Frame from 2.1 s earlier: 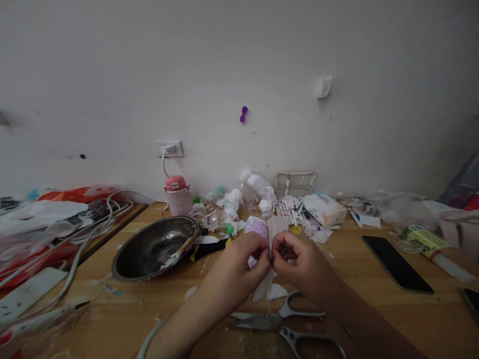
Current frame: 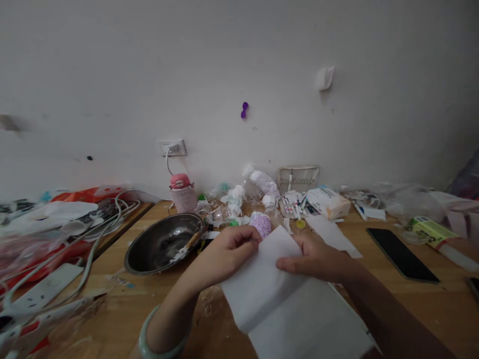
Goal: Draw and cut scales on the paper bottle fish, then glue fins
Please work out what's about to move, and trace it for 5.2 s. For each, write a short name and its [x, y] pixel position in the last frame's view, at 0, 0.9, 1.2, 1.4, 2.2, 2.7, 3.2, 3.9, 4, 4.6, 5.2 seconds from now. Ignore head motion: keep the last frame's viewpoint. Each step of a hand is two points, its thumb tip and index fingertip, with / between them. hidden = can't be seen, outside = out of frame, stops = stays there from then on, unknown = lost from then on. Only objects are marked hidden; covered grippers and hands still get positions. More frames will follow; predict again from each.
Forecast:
white tissue piece: [281, 294] [270, 259] [266, 265] [267, 267] [273, 257] [272, 266] [270, 265] [265, 255] [267, 255] [273, 249] [258, 282]
left hand: [259, 243]/[257, 252] [269, 231]/[268, 233] [266, 229]/[263, 229] [269, 229]/[260, 215] [270, 234]/[257, 233] [266, 231]/[257, 231] [270, 233]/[259, 233] [263, 229]/[269, 239] [263, 234]/[266, 243] [240, 207]/[242, 218] [271, 244]/[269, 241]
right hand: [275, 267]/[268, 263] [266, 237]/[263, 244] [268, 242]/[264, 240] [270, 232]/[266, 237] [274, 229]/[280, 230] [275, 229]/[282, 228] [277, 228]/[282, 228] [278, 229]/[275, 229] [279, 227]/[276, 227] [282, 236]/[283, 232] [280, 236]/[279, 236]

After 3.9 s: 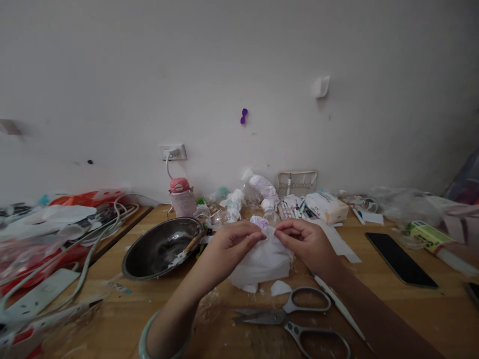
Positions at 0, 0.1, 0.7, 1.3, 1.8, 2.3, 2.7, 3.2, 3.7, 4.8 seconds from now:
white tissue piece: [263, 259] [265, 259] [271, 253] [256, 287] [263, 272] [260, 280] [261, 276] [264, 277] [266, 276] [277, 269]
left hand: [261, 234]/[267, 244] [261, 239]/[264, 248] [238, 211]/[241, 222] [269, 248]/[267, 246] [276, 246]/[271, 246] [276, 241]/[267, 232] [273, 241]/[268, 237] [268, 244]/[271, 246] [278, 241]/[267, 239] [279, 251]/[271, 244]
right hand: [276, 233]/[273, 234] [278, 231]/[275, 231] [280, 240]/[281, 237] [278, 241]/[277, 241] [279, 238]/[277, 239] [279, 240]/[269, 234] [277, 242]/[271, 236] [278, 238]/[271, 238] [275, 241]/[265, 240] [274, 247]/[279, 252]

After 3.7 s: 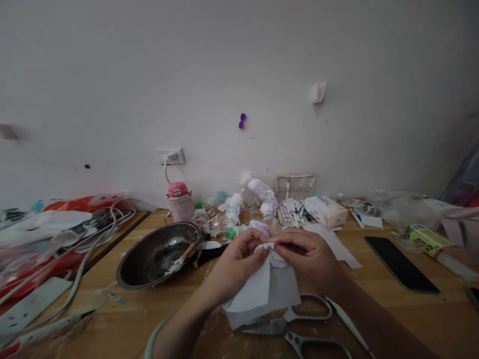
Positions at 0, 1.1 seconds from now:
white tissue piece: [265, 284] [276, 276]
left hand: [278, 248]/[266, 245] [278, 257]/[270, 250]
right hand: [275, 247]/[264, 246] [274, 253]/[278, 258]

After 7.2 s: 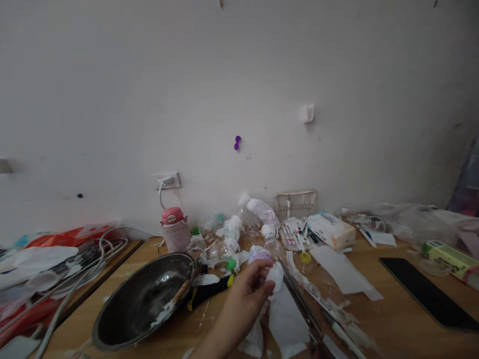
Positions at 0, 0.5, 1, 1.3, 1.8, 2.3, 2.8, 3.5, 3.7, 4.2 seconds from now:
white tissue piece: [277, 282] [268, 273] [250, 264] [254, 266] [268, 271] [271, 275] [285, 270] [278, 274] [274, 270] [273, 265]
left hand: [281, 283]/[274, 267] [272, 281]/[268, 264] [258, 267]/[247, 263] [264, 274]/[248, 261] [279, 278]/[257, 269] [274, 280]/[258, 287] [263, 287]/[282, 283] [278, 286]/[263, 287] [282, 284]/[263, 278] [278, 277]/[266, 252]

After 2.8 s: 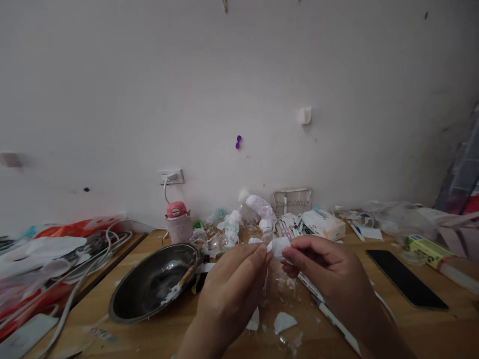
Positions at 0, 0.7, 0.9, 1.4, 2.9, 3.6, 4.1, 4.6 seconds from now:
white tissue piece: [278, 247] [273, 252] [271, 249] [269, 246] [280, 244] [281, 258] [281, 261] [276, 265]
left hand: [261, 260]/[276, 255] [273, 259]/[261, 261] [276, 257]/[261, 255] [274, 253]/[264, 236] [276, 247]/[271, 245] [129, 341]/[128, 335] unknown
right hand: [282, 251]/[281, 259] [278, 253]/[276, 262] [276, 250]/[274, 259] [276, 248]/[270, 246] [285, 246]/[283, 240] [291, 257]/[293, 259] [293, 261]/[293, 261] [290, 264]/[293, 271]

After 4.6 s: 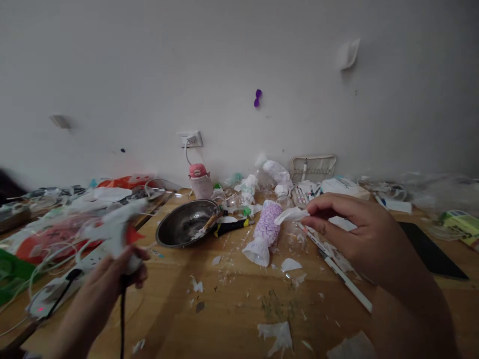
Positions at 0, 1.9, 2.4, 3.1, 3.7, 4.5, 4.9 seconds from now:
white tissue piece: [290, 215] hidden [306, 304] [305, 260] [283, 227] [279, 225] [278, 227]

